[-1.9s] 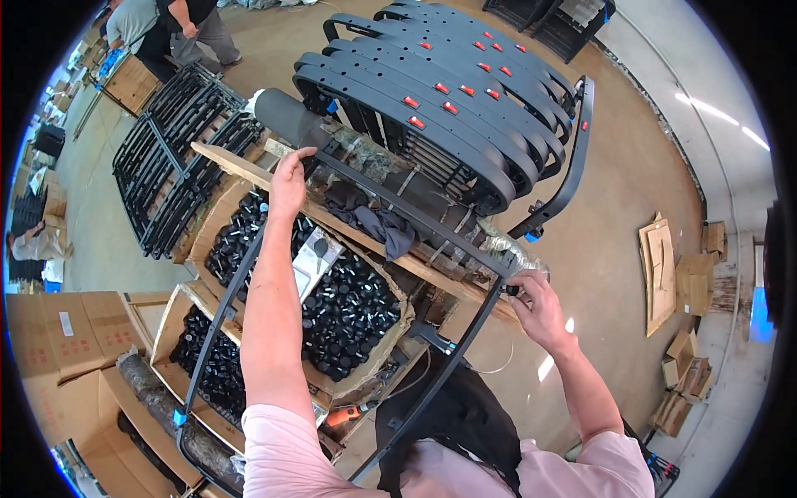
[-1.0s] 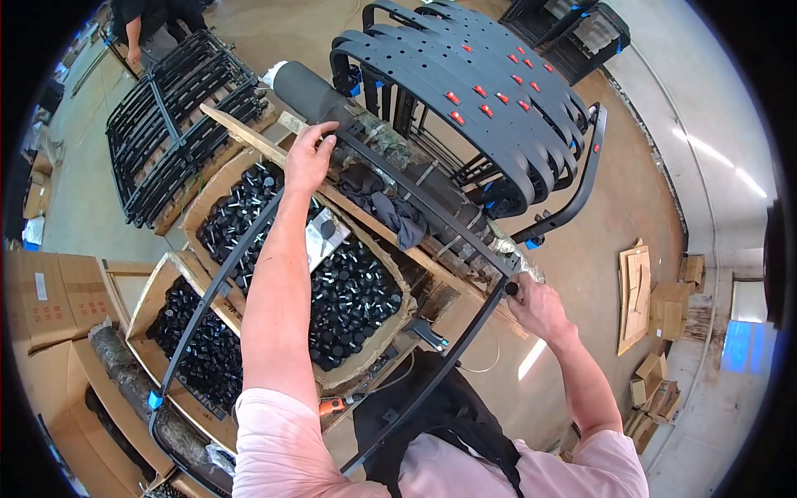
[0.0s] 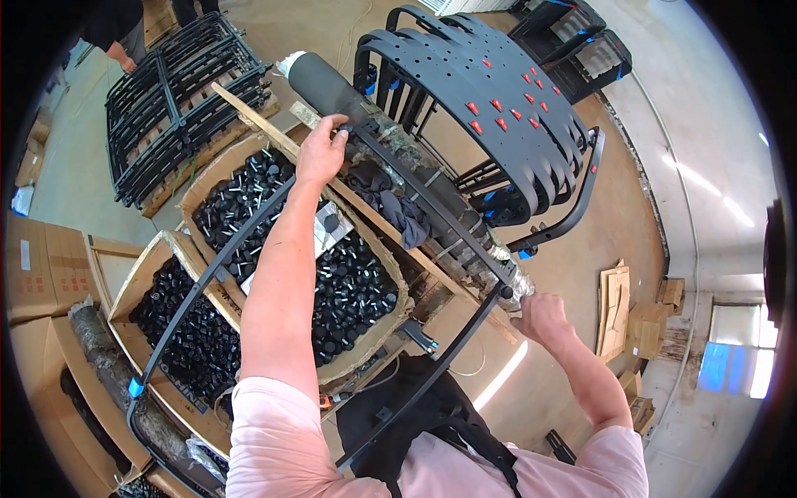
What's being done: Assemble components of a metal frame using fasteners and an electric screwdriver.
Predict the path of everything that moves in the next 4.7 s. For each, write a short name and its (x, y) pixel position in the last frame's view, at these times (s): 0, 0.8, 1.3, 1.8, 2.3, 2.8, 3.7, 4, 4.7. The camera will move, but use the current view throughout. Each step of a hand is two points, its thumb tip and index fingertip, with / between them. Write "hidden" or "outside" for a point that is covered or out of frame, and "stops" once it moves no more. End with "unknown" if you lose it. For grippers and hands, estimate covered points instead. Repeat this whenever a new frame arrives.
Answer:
left hand: (344, 133)/(347, 122) (353, 140)/(347, 112) (307, 123)/(282, 109) (292, 130)/(267, 119) (320, 126)/(294, 129) (361, 132)/(325, 117) (271, 161)/(271, 153) (248, 191)/(252, 178) (209, 210)/(219, 200)
right hand: (515, 315)/(525, 301) (518, 313)/(524, 300) (498, 295)/(515, 298) (494, 293)/(512, 297) (495, 294)/(512, 297) (494, 294)/(511, 297) (501, 287)/(517, 295) (504, 288)/(519, 294) (406, 263)/(408, 245)

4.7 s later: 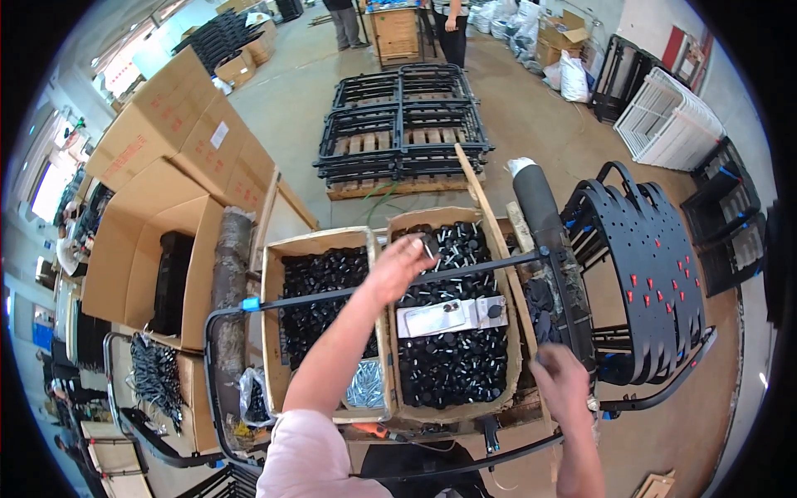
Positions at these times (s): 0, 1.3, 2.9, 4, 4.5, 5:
black round-headed screw foot: (427, 245) (340, 450) hidden (423, 468) (425, 465) (428, 462)
left hand: (420, 241)/(428, 239) (341, 457)/(346, 441) (414, 484)/(415, 470) (419, 476)/(431, 464) (425, 475)/(421, 457) (433, 476)/(433, 459)
right hand: (535, 367)/(543, 355) (375, 270)/(385, 264) (373, 270)/(383, 256) (366, 258)/(387, 246) (385, 264)/(384, 247) (379, 248)/(395, 232)

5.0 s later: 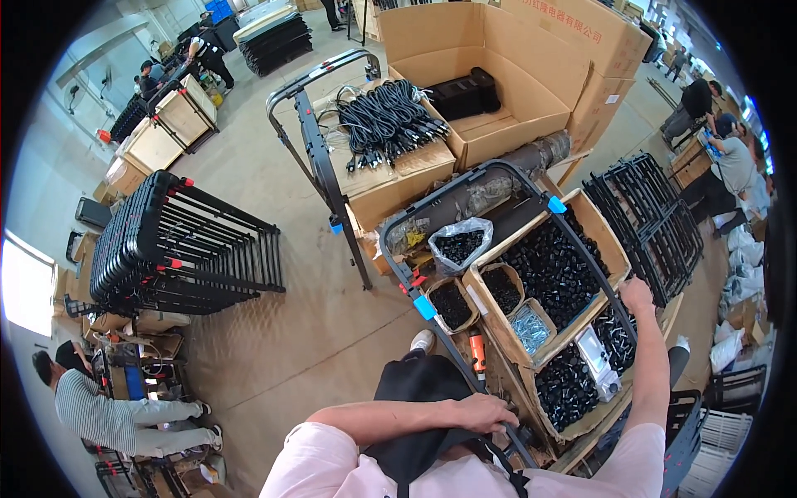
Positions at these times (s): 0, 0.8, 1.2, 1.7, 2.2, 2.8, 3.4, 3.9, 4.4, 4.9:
left hand: (500, 432)/(512, 421) (492, 432)/(505, 415) (494, 430)/(508, 417) (494, 403)/(505, 384) (493, 390)/(502, 362) (489, 431)/(504, 420) (490, 431)/(504, 419) (488, 433)/(504, 422) (488, 430)/(505, 419) (493, 423)/(510, 413)
right hand: (619, 282)/(629, 286) (618, 308)/(625, 299) (617, 290)/(625, 292) (620, 286)/(627, 283) (622, 286)/(630, 282) (617, 304)/(626, 301) (625, 310)/(630, 306) (626, 309)/(628, 308) (612, 297)/(619, 285) (590, 318)/(601, 308)

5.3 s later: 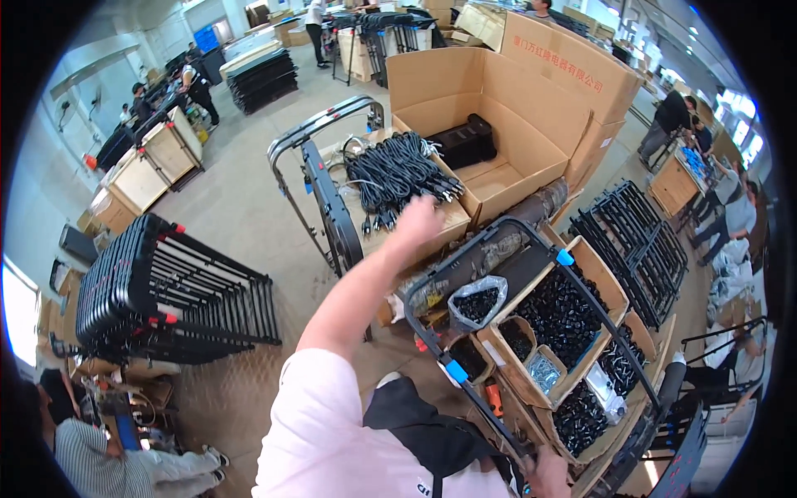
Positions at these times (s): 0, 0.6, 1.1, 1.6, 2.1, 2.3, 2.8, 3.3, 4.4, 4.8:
bundled black power cable: hidden (393, 168) (390, 166) (389, 154) (356, 147) (376, 139) (362, 84) (404, 99) (474, 358) (472, 355)
left hand: (439, 213)/(430, 203) (411, 170)/(399, 173) (405, 175)/(401, 182) (379, 138)/(383, 146) (356, 131)/(360, 134) (366, 121)/(366, 128) (374, 52)/(381, 57) (409, 92)/(415, 111) (457, 371)/(454, 362) (457, 369)/(457, 362)
right hand: (534, 461)/(538, 456) (526, 486)/(549, 478) (538, 456)/(549, 471) (518, 478)/(534, 475) (524, 471)/(526, 472) (524, 466)/(525, 467) (530, 475)/(534, 472) (528, 477)/(531, 474) (523, 465)/(530, 463) (523, 453)/(528, 458)

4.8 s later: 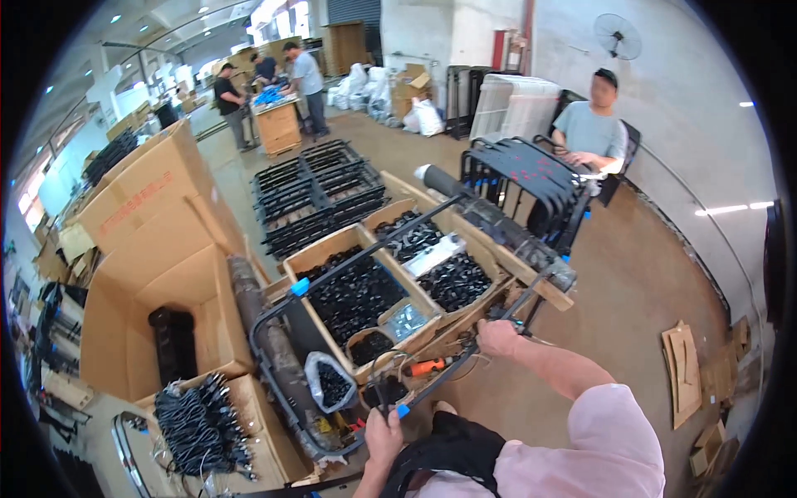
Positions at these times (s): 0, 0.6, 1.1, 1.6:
bundled black power cable: (382, 396) (398, 382) (436, 381) (461, 359)
left hand: (396, 411)/(389, 410) (406, 405)/(411, 411) (437, 412)/(437, 419) (413, 401)/(402, 382)
right hand: (484, 338)/(488, 332) (412, 310)/(394, 322) (423, 241)/(416, 260) (474, 368)/(470, 385)

